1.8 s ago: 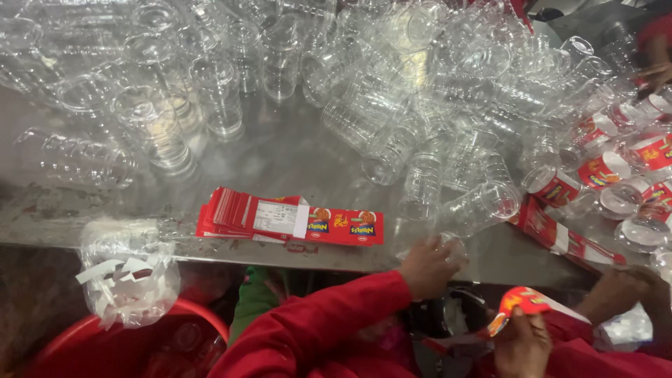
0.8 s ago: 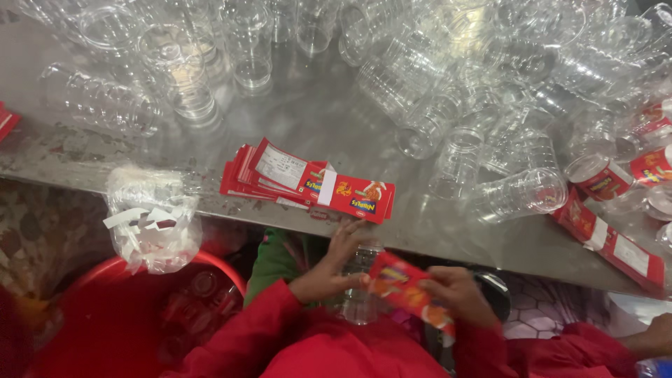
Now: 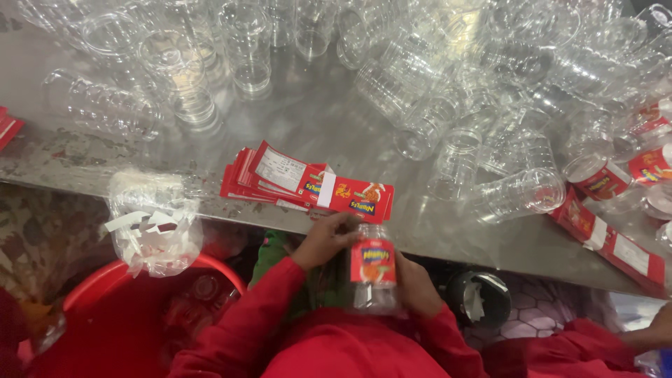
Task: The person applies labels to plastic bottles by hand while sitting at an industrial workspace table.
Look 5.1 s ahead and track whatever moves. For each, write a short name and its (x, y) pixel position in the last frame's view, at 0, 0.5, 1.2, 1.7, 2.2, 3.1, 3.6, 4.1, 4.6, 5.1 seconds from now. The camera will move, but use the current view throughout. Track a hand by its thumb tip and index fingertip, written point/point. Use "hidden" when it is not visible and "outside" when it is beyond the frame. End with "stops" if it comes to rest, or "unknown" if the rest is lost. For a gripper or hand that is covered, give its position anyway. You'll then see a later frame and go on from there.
clear plastic jar: (373, 269) (375, 205) (388, 251) hidden hidden hidden hidden hidden hidden hidden
red noodles label: (373, 264) (374, 218) (391, 252) hidden hidden hidden hidden hidden hidden hidden
red noodles label: hidden hidden hidden (330, 183) (325, 179) (421, 294) (393, 282) (397, 265) (382, 256) (400, 284)
left hand: (361, 238)/(357, 227) (354, 222)/(342, 214) (383, 267)/(368, 233) (302, 261)/(290, 242) (354, 206)/(357, 201) (424, 280)/(407, 273) (399, 267)/(398, 258) (391, 256)/(391, 247) (336, 207)/(338, 197) (404, 276)/(406, 265)
right hand: (385, 266)/(385, 248) (403, 277)/(404, 251) (400, 260)/(409, 258) (416, 261)/(424, 243) (408, 272)/(410, 255) (434, 269)/(429, 261) (448, 254)/(437, 252) (458, 248)/(456, 249) (423, 276)/(419, 280) (421, 267)/(423, 257)

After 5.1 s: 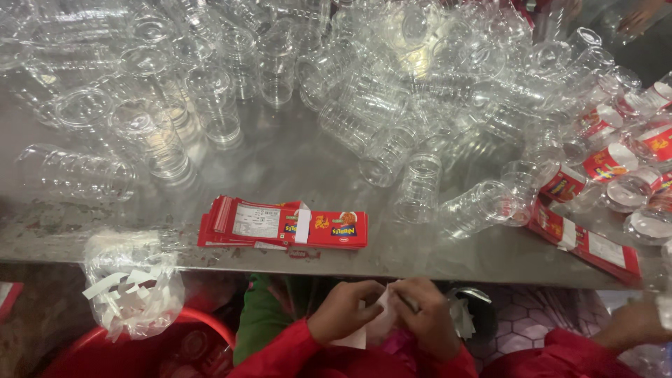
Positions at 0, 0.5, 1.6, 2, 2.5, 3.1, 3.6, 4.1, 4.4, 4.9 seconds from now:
clear plastic jar: (417, 187) (417, 187) (417, 187) (415, 249) (353, 321) (360, 324) (374, 299) (365, 264) (367, 288) (172, 375)
red noodles label: (378, 317) (376, 319) (459, 330) (501, 287) (429, 311) (362, 323) (369, 278) (368, 271) (368, 290) (181, 368)
left hand: (381, 308)/(382, 296) (378, 305)/(383, 296) (461, 278)/(478, 260) (451, 250)/(445, 235) (361, 281)/(356, 267) (350, 303)/(344, 303) (346, 259)/(346, 272) (349, 278)/(347, 257) (359, 294)/(352, 272) (303, 290)/(292, 266)
right hand: (397, 296)/(397, 285) (388, 303)/(388, 293) (474, 306)/(467, 305) (501, 302)/(499, 298) (445, 303)/(441, 299) (388, 308)/(394, 310) (378, 306)/(371, 288) (386, 299)/(383, 286) (381, 286)/(390, 283) (401, 288)/(405, 270)

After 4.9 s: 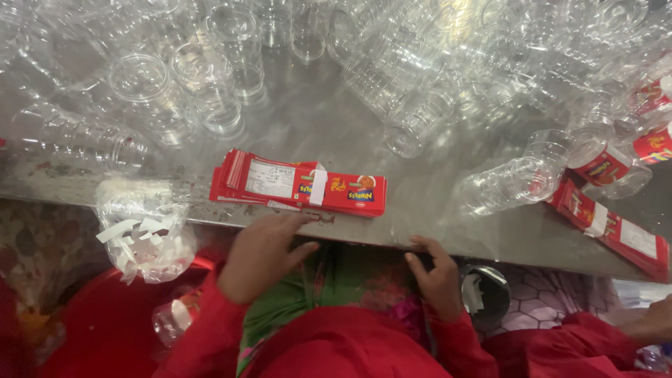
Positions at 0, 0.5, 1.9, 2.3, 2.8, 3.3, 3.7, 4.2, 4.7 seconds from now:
red noodles label: (315, 186) (312, 179) (386, 265) (384, 251) (372, 254) (381, 281) (378, 266) (390, 258) (424, 296)
left hand: (313, 247)/(304, 222) (340, 205)/(343, 200) (387, 258)/(392, 243) (376, 248)/(375, 237) (314, 200)/(318, 195) (389, 266)/(394, 255) (376, 258)/(384, 248) (377, 255)/(385, 246) (416, 285)/(432, 275)
right hand: (413, 254)/(419, 237) (395, 270)/(397, 249) (454, 252)/(444, 249) (464, 248)/(456, 248) (430, 268)/(423, 274) (406, 263)/(406, 250) (440, 260)/(428, 257) (418, 262)/(421, 257) (450, 269)/(450, 261)

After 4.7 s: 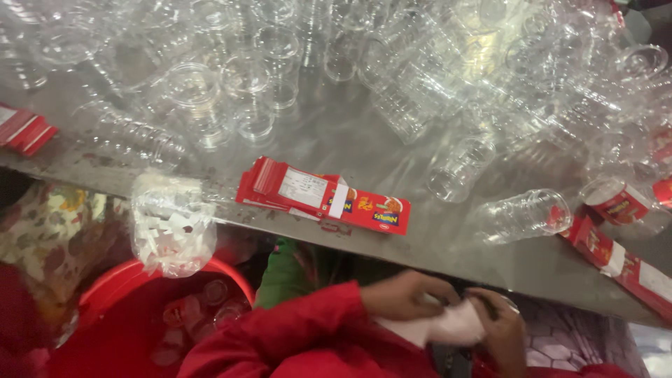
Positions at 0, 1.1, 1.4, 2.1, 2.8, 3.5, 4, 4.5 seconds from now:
clear plastic jar: (250, 97) (314, 144) (365, 216) (383, 304) (409, 241) (409, 258) (414, 265) (399, 264)
red noodles label: (446, 325) (534, 275) (471, 285) (383, 300) (406, 248) (410, 259) (417, 267) (401, 267)
red noodles label: hidden hidden hidden hidden hidden (369, 223) (369, 232) (399, 252)
left hand: (439, 313)/(456, 305) (302, 121)/(282, 111) (353, 182)/(354, 172) (372, 280)/(367, 279) (365, 234)/(371, 231) (397, 268)/(392, 253) (405, 277)/(398, 259) (391, 265)/(385, 242)
right hand: (473, 301)/(473, 293) (536, 283)/(528, 290) (491, 289)/(487, 278) (416, 291)/(420, 290) (412, 288)/(407, 275) (421, 268)/(430, 271) (432, 279)/(441, 283) (420, 270)/(432, 266)

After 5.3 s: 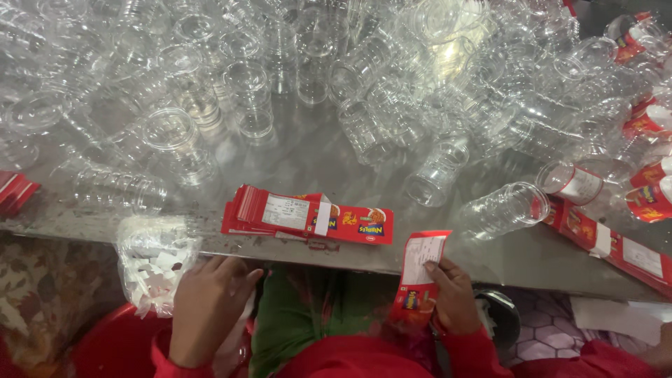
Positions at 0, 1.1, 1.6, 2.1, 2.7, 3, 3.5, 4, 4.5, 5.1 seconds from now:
red noodles label: (420, 277) (388, 283) (378, 313) (380, 279) (386, 303) (383, 311) (384, 295) (441, 298) (468, 287) (475, 280)
left hand: (257, 274)/(242, 277) (375, 276)/(373, 280) (382, 292)/(385, 283) (370, 261)/(364, 263) (388, 304)/(382, 298) (380, 291)/(388, 281) (377, 293)/(386, 279) (352, 218)/(352, 206) (310, 173)/(292, 129) (288, 144)/(274, 124)
right hand: (428, 268)/(419, 261) (409, 294)/(415, 259) (389, 292)/(388, 280) (389, 303)/(382, 298) (405, 281)/(404, 278) (398, 282)/(397, 278) (481, 306)/(481, 298) (445, 287)/(439, 288) (468, 282)/(464, 279) (481, 276)/(479, 269)

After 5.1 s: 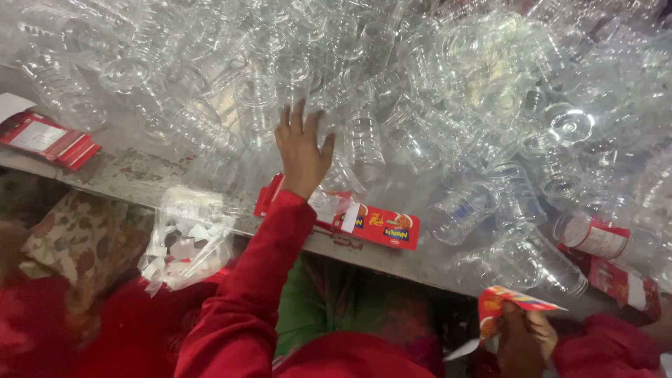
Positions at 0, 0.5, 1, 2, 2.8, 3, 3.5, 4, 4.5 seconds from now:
clear plastic jar: (364, 147) (333, 181) (338, 302) (390, 311) (405, 260) (414, 277) (416, 284) hidden hidden
red noodles label: (504, 307) (507, 269) (510, 262) (384, 311) (405, 271) (408, 281) (415, 286) hidden hidden
left hand: (331, 138)/(320, 117) (335, 160)/(338, 147) (385, 266)/(383, 248) (377, 285)/(371, 268) (380, 279)/(383, 255) (387, 289)/(393, 261) (397, 306)/(399, 269) (315, 281)/(306, 256) (379, 237)/(384, 228)
right hand: (511, 304)/(509, 296) (498, 266)/(495, 265) (466, 274)/(470, 281) (404, 299)/(404, 285) (419, 303)/(420, 286) (422, 293)/(427, 289) (420, 294)/(431, 296) (439, 293)/(448, 283) (429, 312)/(430, 295)

